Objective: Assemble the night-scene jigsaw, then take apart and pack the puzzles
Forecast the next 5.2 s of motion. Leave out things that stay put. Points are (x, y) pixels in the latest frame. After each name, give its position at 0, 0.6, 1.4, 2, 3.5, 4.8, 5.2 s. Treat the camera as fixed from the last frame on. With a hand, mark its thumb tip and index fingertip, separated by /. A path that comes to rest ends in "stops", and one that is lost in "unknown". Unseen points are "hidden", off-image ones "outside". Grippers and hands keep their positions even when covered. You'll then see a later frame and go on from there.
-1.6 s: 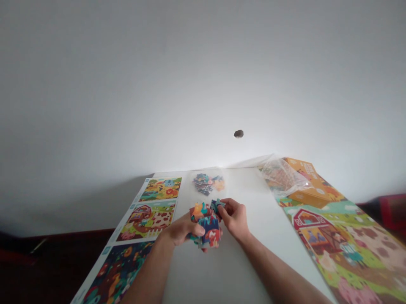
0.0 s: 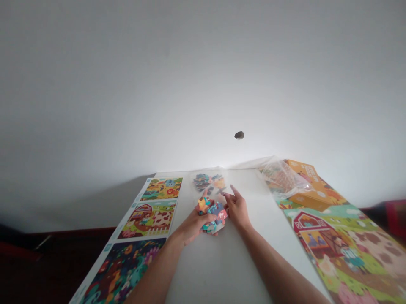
stack of night-scene puzzle pieces: (212, 215) (206, 207) hidden hidden hidden hidden hidden
clear plastic bag of puzzle pieces: (210, 183) (209, 186) (204, 196) (208, 198) (221, 202) (219, 185) (222, 167)
left hand: (216, 216)/(214, 198) (212, 204)/(211, 199) unknown
right hand: (225, 194)/(229, 186) (224, 195)/(222, 200) (209, 237)/(209, 245) (217, 215)/(217, 224) (261, 185)/(253, 187) (238, 174)/(236, 174) (231, 160)/(237, 157)

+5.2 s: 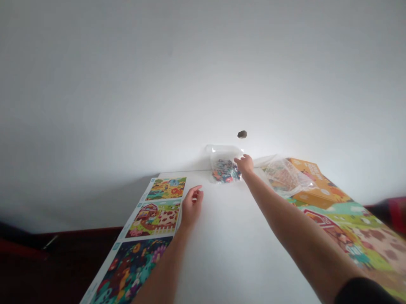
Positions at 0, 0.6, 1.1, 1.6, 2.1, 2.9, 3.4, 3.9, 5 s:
clear plastic bag of puzzle pieces: (225, 166) (234, 164) stops
farm jigsaw puzzle: (355, 249) (355, 249) (360, 258) (312, 267) (245, 253) stops
orange puzzle box: (313, 183) (313, 183) (313, 183) (313, 183) (313, 183) (313, 183) (314, 181) (347, 169) (234, 188)
left hand: (201, 192)/(201, 187) (207, 199)/(211, 197) (207, 200)/(211, 198) (208, 200)/(212, 198) (213, 208)/(220, 206) (214, 209)/(219, 209) (214, 209)/(219, 209) (214, 208)/(219, 208) (211, 200)/(204, 189)
right hand: (234, 160)/(240, 156) (313, 237)/(307, 218) (334, 255)/(324, 226) (283, 266)/(281, 232) (221, 248)/(232, 219) (298, 194)/(322, 189) (303, 193)/(329, 192) (334, 193)/(370, 191) (259, 200)/(258, 180)

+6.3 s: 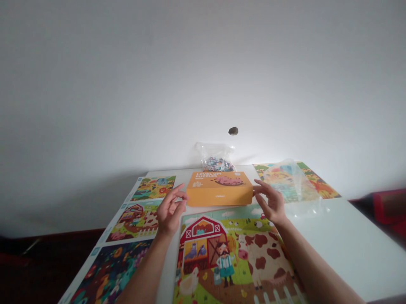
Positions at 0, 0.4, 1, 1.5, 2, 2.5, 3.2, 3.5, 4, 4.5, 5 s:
farm jigsaw puzzle: (235, 253) (235, 253) (235, 253) (235, 253) (235, 253) (235, 253) (235, 253) (235, 253) (235, 253) (235, 270) (232, 269)
orange puzzle box: (219, 188) (227, 185) (223, 181) (221, 183) (218, 186) (216, 181) (218, 181) stops
left hand: (184, 202)/(182, 186) (197, 201)/(199, 192) (200, 207)/(197, 209) (199, 203)/(194, 206) (194, 200)/(197, 195) (191, 205)/(198, 192) (195, 195)/(197, 190) (181, 199)/(179, 192) (190, 229)/(189, 223) (192, 223)/(191, 216) (189, 218)/(191, 213)
right hand: (258, 196)/(256, 182) (254, 173)/(251, 163) (252, 156)/(253, 149) (224, 275)/(212, 231) (220, 196)/(212, 188) (219, 165)/(218, 155) (198, 249)/(195, 230) (200, 242)/(197, 218) (201, 234)/(200, 220) (205, 226)/(203, 222) (201, 234)/(202, 227)

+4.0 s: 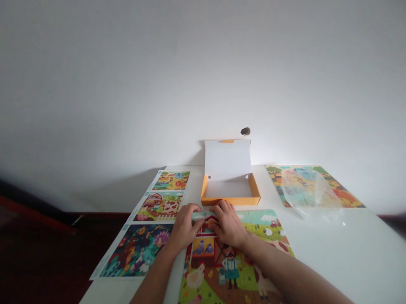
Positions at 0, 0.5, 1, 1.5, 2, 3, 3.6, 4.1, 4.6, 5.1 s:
stack of farm puzzle pieces: hidden hidden (199, 210) (195, 208) (209, 211) (207, 210) (197, 204) (201, 206) (212, 210) (210, 210)
left hand: (201, 219)/(200, 214) (203, 214)/(202, 208) (201, 209)/(203, 205) (200, 205)/(199, 201) (209, 214)/(211, 206) (208, 213)/(207, 203) (199, 206)/(195, 201) (203, 207)/(199, 203) (212, 220)/(211, 201) (203, 209)/(207, 200)
right hand: (210, 225)/(210, 212) (215, 218)/(213, 213) (210, 225)/(212, 218) (212, 225)/(212, 222) (220, 221)/(212, 203) (216, 212)/(215, 206) (201, 264)/(208, 229) (207, 242)/(208, 227) (214, 214)/(217, 211) (215, 216)/(213, 211)

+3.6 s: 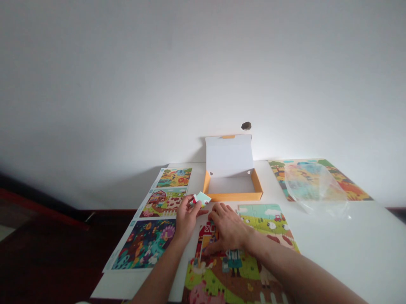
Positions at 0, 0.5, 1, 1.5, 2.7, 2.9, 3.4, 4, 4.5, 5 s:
farm jigsaw puzzle: (240, 252) (240, 252) (240, 252) (240, 252) (232, 250) (229, 249) (231, 248) (230, 249) (231, 248) (230, 254)
stack of farm puzzle pieces: (200, 200) (203, 201) (214, 205) (213, 206) (211, 205) (213, 209) stops
left hand: (201, 201)/(197, 197) (205, 202)/(201, 198) (215, 215)/(213, 197) (206, 205)/(209, 196) (211, 207)/(210, 198) (215, 212)/(214, 203) stops
right hand: (205, 256)/(211, 223) (210, 235)/(210, 222) (217, 209)/(220, 206) (217, 211)/(216, 206) (230, 255)/(226, 212) (221, 250)/(219, 210) (239, 220)/(244, 203) (238, 210)/(242, 205) (239, 207)/(238, 202) (230, 218)/(230, 217)

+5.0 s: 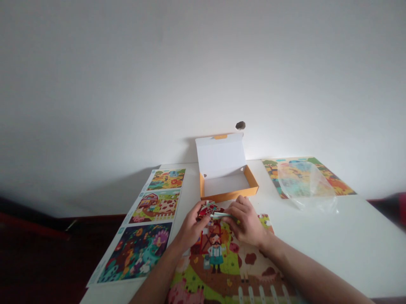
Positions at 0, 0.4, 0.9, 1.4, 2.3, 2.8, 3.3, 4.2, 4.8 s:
stack of farm puzzle pieces: (207, 211) (215, 211) (214, 213) (215, 212) (204, 206) (214, 215) stops
left hand: (211, 215)/(211, 203) (213, 216)/(213, 204) (213, 215)/(214, 204) (211, 214)/(212, 203) (205, 207)/(200, 198) (212, 218)/(214, 207) (214, 220)/(213, 208) (215, 227)/(216, 214) (215, 223)/(216, 211)
right hand: (226, 219)/(226, 218) (227, 215)/(223, 201) (237, 232)/(222, 209) (231, 219)/(225, 205) (215, 228)/(226, 218) (222, 224)/(228, 222) (233, 228)/(230, 225) (234, 232)/(231, 230) (235, 231)/(232, 229)

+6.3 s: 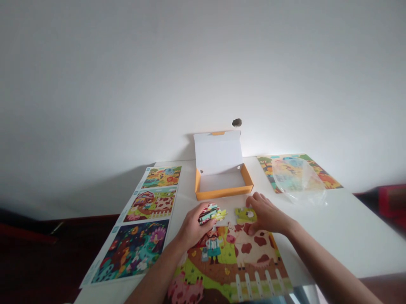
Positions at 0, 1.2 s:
right hand: (250, 231)/(249, 209) (246, 206)/(248, 210)

